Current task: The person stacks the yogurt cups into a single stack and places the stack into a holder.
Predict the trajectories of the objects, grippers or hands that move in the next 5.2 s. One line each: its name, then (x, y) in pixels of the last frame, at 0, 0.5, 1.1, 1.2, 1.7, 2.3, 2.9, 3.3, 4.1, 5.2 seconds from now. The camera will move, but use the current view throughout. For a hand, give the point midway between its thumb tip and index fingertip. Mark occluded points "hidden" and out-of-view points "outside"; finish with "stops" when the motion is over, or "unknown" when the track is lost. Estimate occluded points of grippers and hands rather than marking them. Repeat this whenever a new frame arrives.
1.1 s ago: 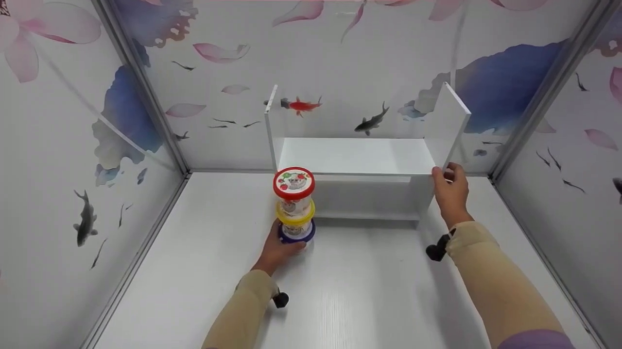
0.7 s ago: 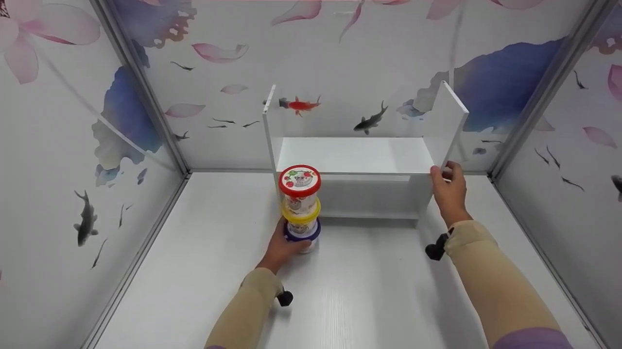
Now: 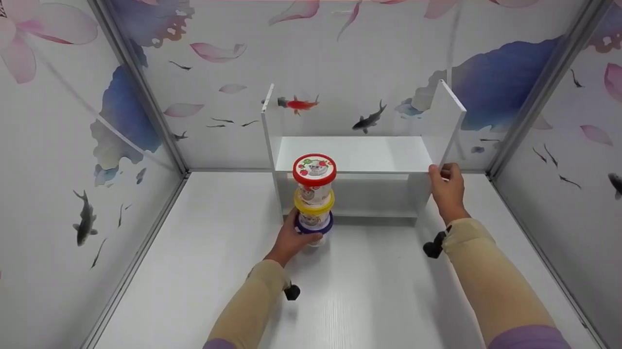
stack of three yogurt cups with red, yellow and blue lids: (314, 200) (322, 193) (332, 182) (333, 180) (337, 173) (342, 165) (348, 159) (349, 150) (352, 135) (365, 129)
left hand: (317, 218) (323, 212) (331, 203) (332, 202) (337, 195) (340, 189) (345, 184) (349, 176) (351, 163) (364, 157)

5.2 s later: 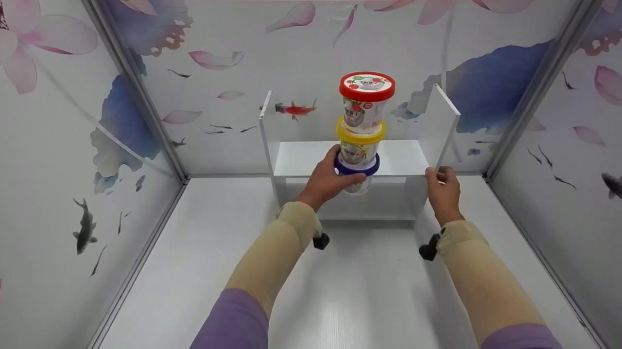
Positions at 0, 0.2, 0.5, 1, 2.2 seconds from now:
stack of three yogurt cups with red, yellow and blue lids: (362, 133) (362, 132) (362, 130) (363, 123) (366, 113)
left hand: (361, 161) (362, 161) (361, 158) (361, 152) (362, 143)

